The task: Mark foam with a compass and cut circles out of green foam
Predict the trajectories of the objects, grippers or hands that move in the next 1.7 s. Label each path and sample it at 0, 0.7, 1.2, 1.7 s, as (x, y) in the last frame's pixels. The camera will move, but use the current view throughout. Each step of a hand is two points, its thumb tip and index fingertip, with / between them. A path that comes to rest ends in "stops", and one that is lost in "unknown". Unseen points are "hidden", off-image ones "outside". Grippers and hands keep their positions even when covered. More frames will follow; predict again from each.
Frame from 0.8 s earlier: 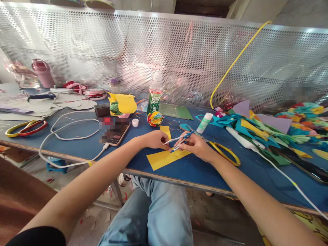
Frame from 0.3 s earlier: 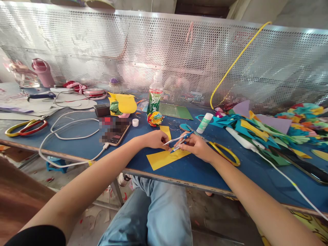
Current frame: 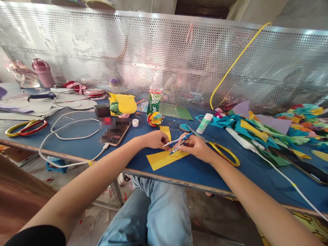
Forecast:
blue and silver drawing compass: (178, 142) (179, 142) (193, 129) (190, 132)
right hand: (178, 147)/(180, 143) (179, 145)/(181, 141) (190, 129)/(191, 129) (189, 132)/(189, 130)

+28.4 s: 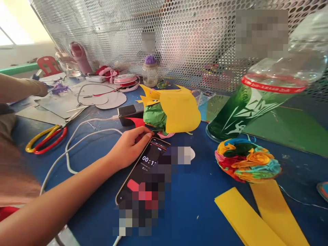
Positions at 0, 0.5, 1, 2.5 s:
multicolored crumpled craft ball: (247, 161) (247, 161) (247, 161) (274, 163)
left hand: (152, 134)/(153, 137) (148, 135)/(152, 137) (140, 132)/(146, 135) (318, 161)/(281, 149)

